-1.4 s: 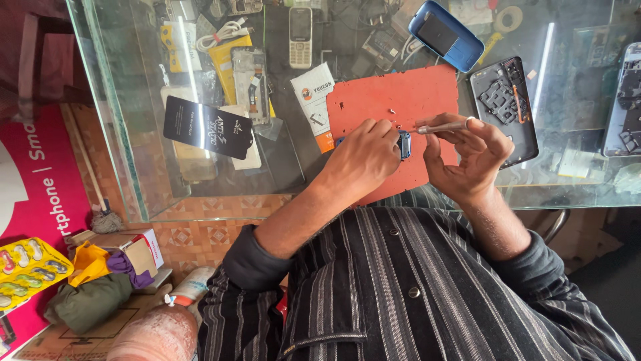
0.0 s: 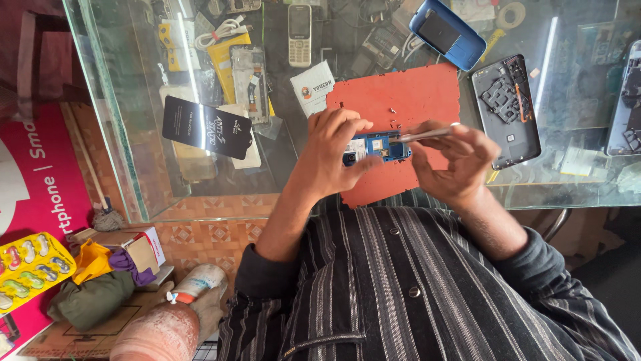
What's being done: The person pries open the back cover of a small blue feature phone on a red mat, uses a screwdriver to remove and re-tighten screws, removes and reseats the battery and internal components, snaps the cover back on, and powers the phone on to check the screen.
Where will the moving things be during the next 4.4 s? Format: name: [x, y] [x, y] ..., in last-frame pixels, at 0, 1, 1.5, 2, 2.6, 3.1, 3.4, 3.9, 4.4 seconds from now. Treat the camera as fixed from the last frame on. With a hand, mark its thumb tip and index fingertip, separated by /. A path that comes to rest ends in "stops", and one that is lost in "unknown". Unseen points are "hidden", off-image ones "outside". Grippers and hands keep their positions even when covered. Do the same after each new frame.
small blue feature phone: [376, 148] [375, 150] [371, 151] [372, 151] [372, 151] [378, 151] [382, 152] [391, 170] [385, 193]
silver precision screwdriver: [425, 135] [393, 142] [391, 148] [393, 144] [392, 146] [489, 120] [485, 119] [415, 174] [432, 143]
left hand: [380, 163]/[366, 129] [382, 168]/[370, 133] [383, 168]/[370, 132] [383, 168]/[369, 133] [380, 168]/[371, 133] [385, 167]/[367, 146] [381, 161]/[377, 146] [385, 178]/[383, 165] [385, 195]/[398, 181]
right hand: [414, 143]/[454, 128] [387, 147]/[405, 141] [375, 143]/[400, 145] [388, 139]/[406, 138] [379, 151]/[403, 141] [465, 125]/[533, 115] [468, 125]/[525, 115] [400, 174]/[400, 158] [420, 177]/[418, 150]

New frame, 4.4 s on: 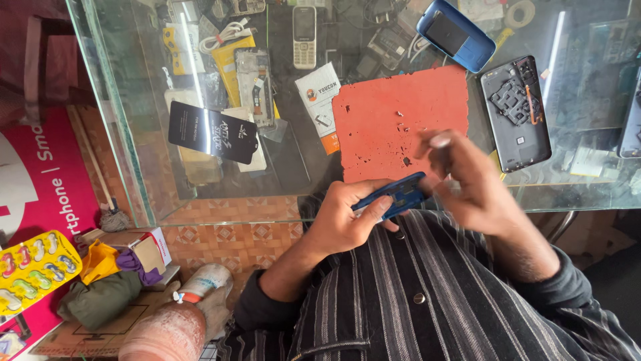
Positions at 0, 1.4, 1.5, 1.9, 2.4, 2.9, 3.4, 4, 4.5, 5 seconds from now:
small blue feature phone: [392, 196] [380, 141] [378, 141] [373, 140] [377, 143] [392, 169] [371, 165] [353, 159] stops
silver precision screwdriver: [439, 145] [398, 152] [395, 150] [393, 155] [411, 142] [441, 158] [454, 131] [494, 112] [458, 143] [460, 175]
left hand: [391, 198]/[405, 184] [383, 140]/[394, 134] [379, 139]/[388, 127] [377, 141]/[389, 128] [386, 149]/[393, 129] [393, 183]/[391, 163] [367, 161]/[367, 152] [390, 132]/[393, 131] [383, 128]/[382, 120] [395, 165]/[375, 150]
right hand: [427, 180]/[425, 153] [392, 148]/[412, 152] [396, 148]/[410, 149] [380, 147]/[409, 156] [389, 138]/[419, 136] [420, 178]/[429, 149] [446, 133]/[450, 115] [490, 128]/[479, 113] [447, 142]/[484, 133] [435, 169]/[503, 173]

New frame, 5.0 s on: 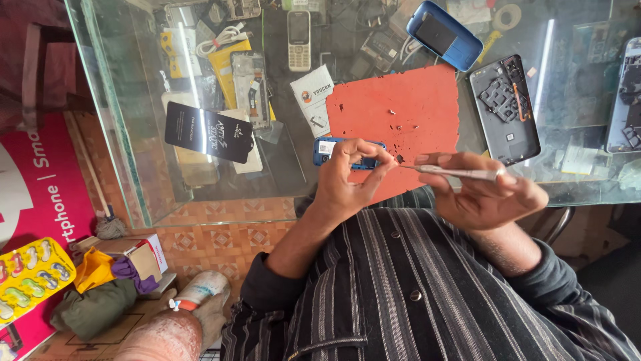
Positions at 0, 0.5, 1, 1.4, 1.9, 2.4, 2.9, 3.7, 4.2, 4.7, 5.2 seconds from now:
silver precision screwdriver: [453, 171] [434, 171] [421, 155] [416, 157] [414, 164] [412, 153] [427, 161] [418, 157] [417, 156] [424, 149] [433, 138]
left hand: [389, 164]/[369, 149] [395, 165]/[372, 147] [392, 155]/[370, 137] [389, 151]/[370, 134] [387, 149]/[371, 134] [386, 146]/[369, 131] [389, 155]/[367, 140] [387, 151]/[366, 138] [391, 152]/[369, 135] [390, 146]/[371, 129] [353, 139]/[359, 131]
right hand: [428, 167]/[493, 168] [414, 174]/[466, 180] [409, 159]/[444, 156] [404, 157]/[437, 161] [403, 158]/[425, 161] [403, 154]/[430, 153] [411, 163]/[459, 168] [411, 157]/[444, 159] [410, 154]/[439, 158] [412, 147]/[444, 151] [427, 152]/[449, 124]

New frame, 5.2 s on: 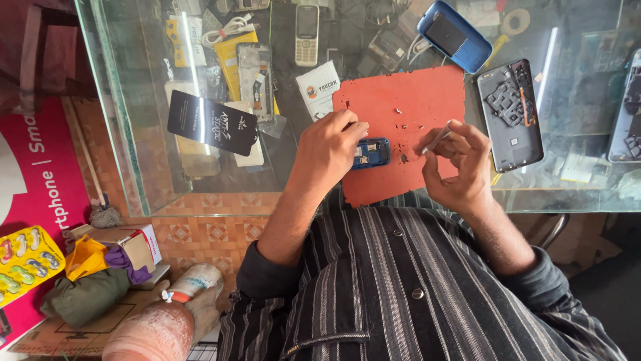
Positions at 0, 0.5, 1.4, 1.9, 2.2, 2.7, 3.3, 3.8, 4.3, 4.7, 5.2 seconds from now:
small blue feature phone: [366, 153] [366, 153] [397, 154] [379, 148] [387, 155] [387, 155] [387, 155] [387, 155] [383, 154] [384, 153] [375, 154]
silver precision screwdriver: [437, 139] [430, 128] [448, 123] [401, 157] [425, 134] [416, 158] [395, 148] [389, 134] [388, 136] [388, 135] [379, 142]
left hand: [357, 137]/[363, 129] [355, 119]/[351, 125] [387, 175]/[385, 135] [375, 162]/[374, 153] [358, 153]/[356, 147] [374, 160]/[370, 155] [373, 148]/[364, 145] [350, 154]/[369, 135] [360, 151]/[366, 134] [384, 168]/[366, 137] [382, 167]/[367, 134]
right hand: [430, 153]/[454, 126] [422, 121]/[429, 117] [433, 122]/[444, 124] [382, 156]/[400, 159] [409, 141]/[414, 131] [401, 162]/[443, 162] [391, 151]/[413, 145] [385, 140]/[395, 135] [385, 141]/[396, 133] [385, 141]/[400, 133] [369, 141]/[383, 131]

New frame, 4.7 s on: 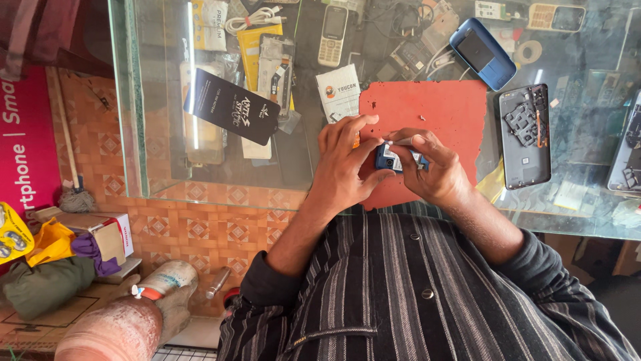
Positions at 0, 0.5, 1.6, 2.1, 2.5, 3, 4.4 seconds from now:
small blue feature phone: [401, 158] [390, 159] [389, 159] [420, 158] stops
silver precision screwdriver: [403, 142] [396, 147] [400, 148] [468, 124] [493, 148] [505, 159] [480, 211]
left hand: [393, 175]/[379, 143] [390, 175]/[380, 140] [387, 177]/[378, 140] [382, 149]/[379, 133] [383, 128]/[376, 135] [382, 127]/[379, 122] [435, 192]/[423, 182]
right hand: [397, 149]/[418, 141] [382, 147]/[405, 136] [384, 147]/[412, 144] [450, 129]/[502, 123] [472, 150]/[531, 150] [482, 158]/[545, 158] [451, 204]/[515, 227]

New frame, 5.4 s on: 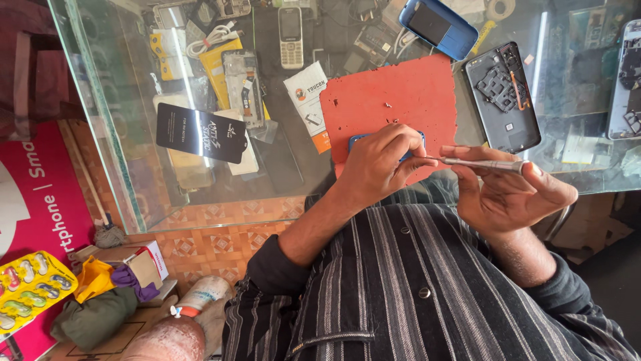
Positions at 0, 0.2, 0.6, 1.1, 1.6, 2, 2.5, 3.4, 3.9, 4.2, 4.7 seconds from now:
small blue feature phone: [389, 145] [389, 145] [389, 145] [389, 145] [408, 145] [398, 146] [392, 150] stops
silver precision screwdriver: [481, 164] [476, 164] [458, 149] [485, 135] [478, 134] [441, 137] [450, 129] [429, 146] [430, 142] [431, 140] [441, 131]
left hand: [435, 165]/[416, 149] [435, 164]/[415, 150] [429, 141]/[425, 135] [429, 136]/[427, 134] [421, 158]/[418, 122] [410, 169]/[408, 131] [399, 169]/[391, 137] stops
right hand: [461, 161]/[526, 163] [460, 164]/[515, 167] [451, 147]/[492, 155] [473, 141]/[521, 131] [467, 143]/[514, 128] [427, 139]/[430, 129] [435, 132]/[439, 129] [418, 144]/[426, 142] [417, 145]/[424, 138] [418, 144]/[422, 136] [430, 132]/[430, 125]

